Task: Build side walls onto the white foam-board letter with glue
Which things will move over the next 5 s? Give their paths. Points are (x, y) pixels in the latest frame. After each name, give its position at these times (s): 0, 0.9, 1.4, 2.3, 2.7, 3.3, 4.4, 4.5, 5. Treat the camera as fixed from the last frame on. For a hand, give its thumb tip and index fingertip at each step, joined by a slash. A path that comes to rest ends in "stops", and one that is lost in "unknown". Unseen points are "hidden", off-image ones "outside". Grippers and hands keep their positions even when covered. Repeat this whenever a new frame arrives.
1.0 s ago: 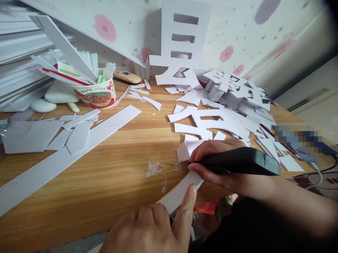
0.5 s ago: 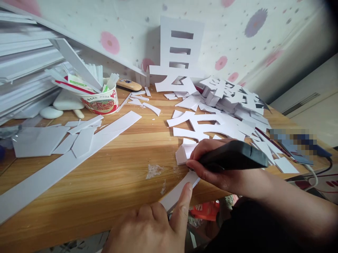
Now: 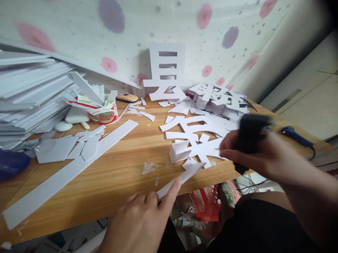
black utility knife: (249, 141) hidden outside (264, 141) (218, 122) (207, 121) stops
long white foam-board strip: (153, 199) hidden hidden (127, 134) stops
small white foam-board rectangle: (195, 167) hidden outside (244, 153) (188, 126) (181, 123) (198, 127) (200, 128) (201, 131)
blue hot glue gun: (296, 136) (296, 136) (296, 136) (296, 136) (296, 136) hidden (289, 151) (270, 158) (252, 168)

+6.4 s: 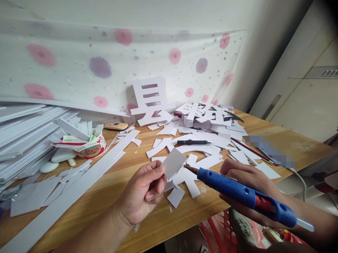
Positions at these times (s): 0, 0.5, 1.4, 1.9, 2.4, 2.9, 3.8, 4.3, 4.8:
small white foam-board rectangle: (173, 163) (173, 165) (184, 184) (183, 182) (179, 176) (176, 174) (176, 177) (169, 174) (163, 171)
blue hot glue gun: (246, 197) (252, 188) (254, 181) (254, 183) (259, 186) (260, 190) (333, 128) (287, 136) (290, 144)
left hand: (166, 168)/(160, 175) (167, 170)/(162, 175) (175, 182)/(170, 187) (174, 180)/(167, 185) (170, 175)/(163, 180) (168, 172)/(162, 178) (168, 175)/(162, 177) unknown
right hand: (227, 201)/(232, 198) (229, 190)/(236, 191) (234, 194)/(226, 197) (234, 195)/(224, 197) (237, 196)/(227, 202) (242, 201)/(228, 200) (312, 134)/(302, 142) (281, 137)/(285, 138) unknown

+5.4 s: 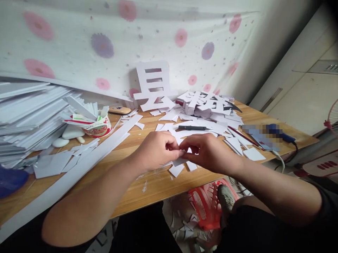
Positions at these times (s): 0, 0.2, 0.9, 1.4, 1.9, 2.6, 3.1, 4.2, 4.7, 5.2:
small white foam-board rectangle: (182, 151) (186, 149) (186, 153) (186, 155) (181, 163) (173, 169) (173, 169) (170, 169) (170, 169) (173, 169)
left hand: (181, 150)/(175, 154) (165, 142)/(165, 146) (163, 162)/(166, 157) (163, 161)/(167, 157) (161, 163)/(167, 160) (166, 170)/(170, 168) (166, 170)/(170, 170) (167, 169)/(171, 172) (166, 171)/(172, 171) (167, 173)/(172, 171)
right hand: (183, 155)/(180, 154) (188, 146)/(188, 145) (191, 153)/(190, 153) (193, 154)/(191, 156) (192, 159)/(185, 161) (181, 173)/(179, 175) (182, 174)/(178, 175) (174, 172)/(180, 179) (176, 173)/(180, 178) (183, 175)/(179, 174)

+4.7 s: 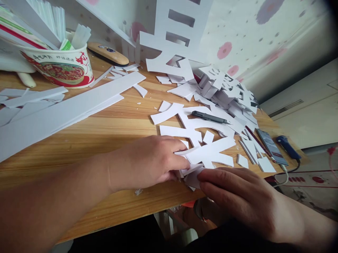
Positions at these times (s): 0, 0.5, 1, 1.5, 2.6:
right hand: (223, 202)/(206, 193) (225, 201)/(208, 190) (218, 196)/(205, 186) (214, 196)/(202, 185) (215, 201)/(201, 190)

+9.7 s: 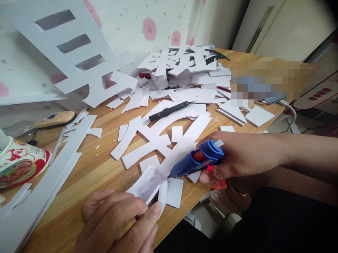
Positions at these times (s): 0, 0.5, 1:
blue hot glue gun: (196, 159) (200, 167) (201, 176)
right hand: (202, 185)/(208, 177) (206, 195)/(216, 183) (206, 198)/(213, 187)

